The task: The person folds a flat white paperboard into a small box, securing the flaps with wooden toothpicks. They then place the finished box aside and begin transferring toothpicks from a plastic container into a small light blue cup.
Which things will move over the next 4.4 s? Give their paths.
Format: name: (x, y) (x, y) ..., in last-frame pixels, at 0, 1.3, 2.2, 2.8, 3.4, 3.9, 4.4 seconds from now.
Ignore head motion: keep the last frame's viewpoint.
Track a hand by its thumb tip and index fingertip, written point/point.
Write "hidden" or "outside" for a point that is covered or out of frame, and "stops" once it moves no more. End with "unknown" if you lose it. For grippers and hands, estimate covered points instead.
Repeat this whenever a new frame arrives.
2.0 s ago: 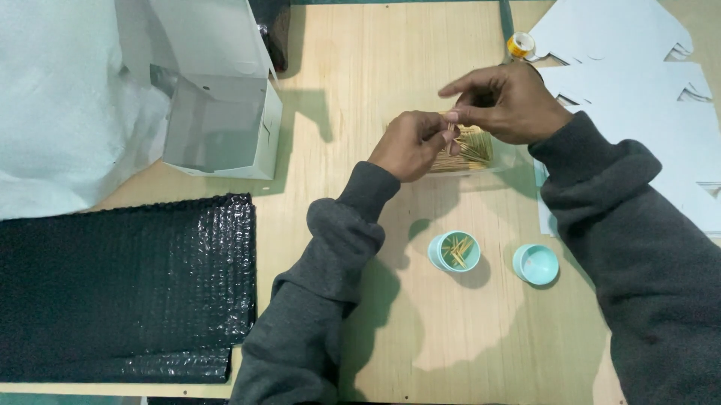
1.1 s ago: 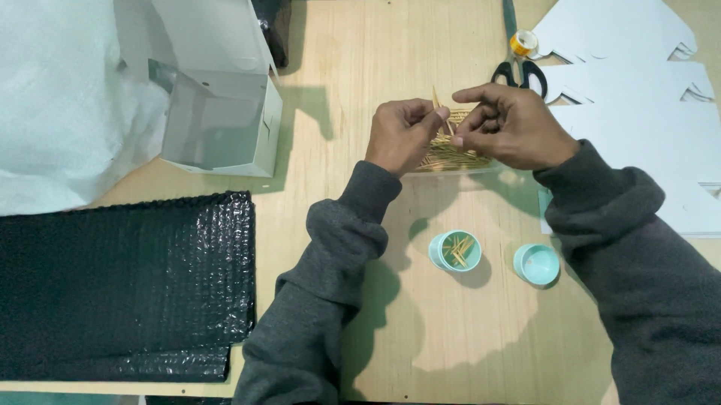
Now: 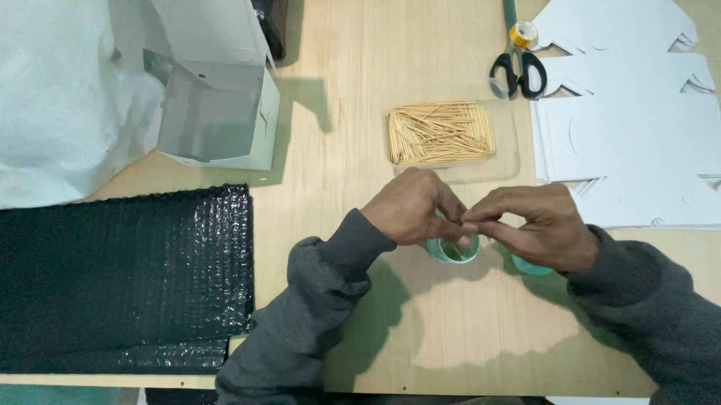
small bunch of wooden toothpicks: hidden (447, 112) (448, 109) (459, 111) (475, 181) (464, 236) hidden
left hand: (473, 236)/(467, 231) (441, 115)/(432, 132) (457, 96)/(446, 119) (470, 116)/(466, 120) (490, 186)/(478, 195) (462, 245)/(470, 219) (435, 138)/(442, 129)
right hand: (468, 230)/(467, 219) (456, 100)/(454, 91) (445, 103)/(436, 84) (456, 100)/(452, 86) (480, 172)/(473, 162) (469, 234)/(456, 234) (454, 142)/(451, 136)

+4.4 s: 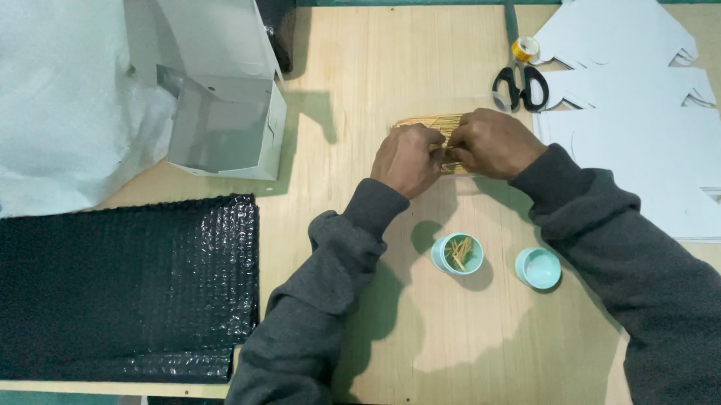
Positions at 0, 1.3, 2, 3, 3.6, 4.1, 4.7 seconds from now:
small bunch of wooden toothpicks: hidden (458, 124) (453, 129) (448, 128) (453, 140) (469, 159) (460, 244)
left hand: (436, 152)/(443, 143) (463, 132)/(458, 136) (458, 120)/(457, 120) (446, 126)/(442, 125) (461, 133)/(460, 139) (480, 163)/(479, 162) (472, 260)/(465, 234)
right hand: (455, 155)/(452, 149) (459, 104)/(457, 96) (457, 120)/(457, 101) (456, 128)/(454, 124) (453, 126)/(446, 108) (470, 158)/(468, 141) (466, 252)/(463, 254)

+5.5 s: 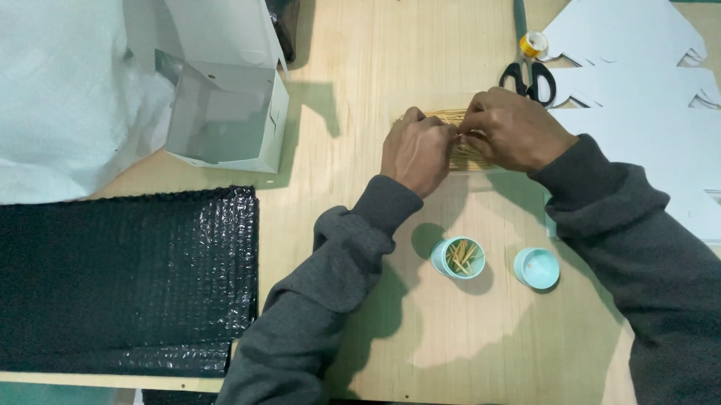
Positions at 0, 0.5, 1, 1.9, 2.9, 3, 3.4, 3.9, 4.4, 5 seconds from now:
small bunch of wooden toothpicks: hidden (472, 109) (465, 103) (436, 111) (454, 121) (450, 120) (466, 124) (466, 241) hidden hidden
left hand: (447, 140)/(454, 134) (476, 126)/(474, 129) (470, 114)/(471, 116) (438, 113)/(440, 114) (471, 114)/(453, 141) (465, 113)/(463, 125) (479, 129)/(474, 141) (470, 253)/(475, 235) (452, 157)/(454, 148) (443, 134)/(446, 135)
right hand: (467, 140)/(465, 133) (470, 111)/(470, 98) (471, 105)/(466, 70) (457, 126)/(455, 124) (463, 159)/(452, 77) (456, 160)/(450, 67) (462, 115)/(460, 91) (475, 244)/(464, 245) (469, 155)/(468, 149) (461, 132)/(465, 126)

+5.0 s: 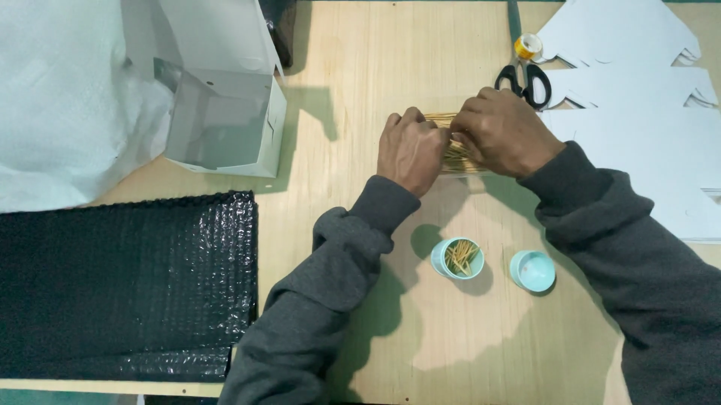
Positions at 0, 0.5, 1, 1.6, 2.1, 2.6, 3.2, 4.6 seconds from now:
small bunch of wooden toothpicks: hidden (460, 113) (453, 125) (448, 133) (469, 176) (466, 246) hidden hidden
left hand: (439, 138)/(442, 140) (465, 132)/(452, 140) (461, 129)/(458, 136) (459, 125)/(457, 132) (475, 177)/(473, 180) (459, 264)/(462, 246) (433, 140)/(440, 138) (450, 124)/(443, 131)
right hand: (457, 137)/(461, 130) (456, 113)/(455, 90) (461, 100)/(458, 92) (451, 163)/(450, 68) (469, 163)/(466, 148) (467, 257)/(461, 257) (452, 143)/(457, 138) (474, 82)/(478, 83)

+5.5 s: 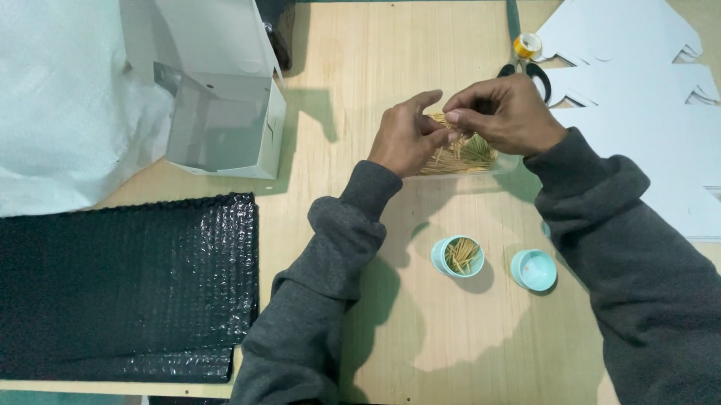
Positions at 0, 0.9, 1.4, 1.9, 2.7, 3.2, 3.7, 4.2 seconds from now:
small bunch of wooden toothpicks: (454, 130) (460, 125) (449, 128) (451, 123) (450, 121) (447, 125) (468, 173) (461, 250)
left hand: (457, 134)/(439, 92) (456, 133)/(426, 84) (443, 120)/(424, 71) (449, 145)/(440, 107) (446, 127)/(448, 121) (454, 128)/(455, 124) (472, 176)/(473, 178) (457, 255)/(463, 246)
right hand: (446, 119)/(443, 114) (466, 115)/(464, 96) (452, 139)/(442, 102) (450, 124)/(443, 107) (457, 112)/(454, 109) (445, 152)/(443, 83) (467, 158)/(464, 142) (462, 253)/(458, 255)

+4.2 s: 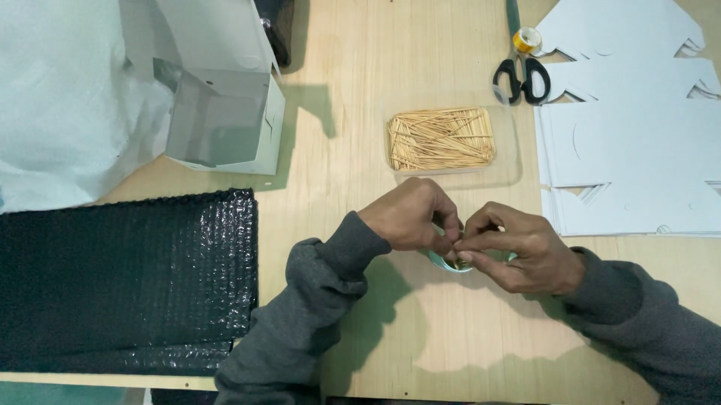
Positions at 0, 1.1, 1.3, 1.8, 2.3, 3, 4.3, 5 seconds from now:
small bunch of wooden toothpicks: hidden (455, 112) (458, 109) (445, 108) (448, 111) (470, 176) hidden hidden
left hand: (454, 251)/(460, 242) (455, 121)/(450, 132) (461, 120)/(459, 130) (449, 114)/(446, 114) (446, 118)/(443, 118) (479, 183)/(473, 186) (438, 138)/(436, 139) (456, 143)/(452, 143)
right hand: (459, 248)/(455, 250) (462, 112)/(462, 93) (460, 94)/(460, 77) (446, 141)/(445, 134) (456, 110)/(457, 104) (465, 165)/(464, 153) (453, 137)/(448, 123) (455, 124)/(457, 113)

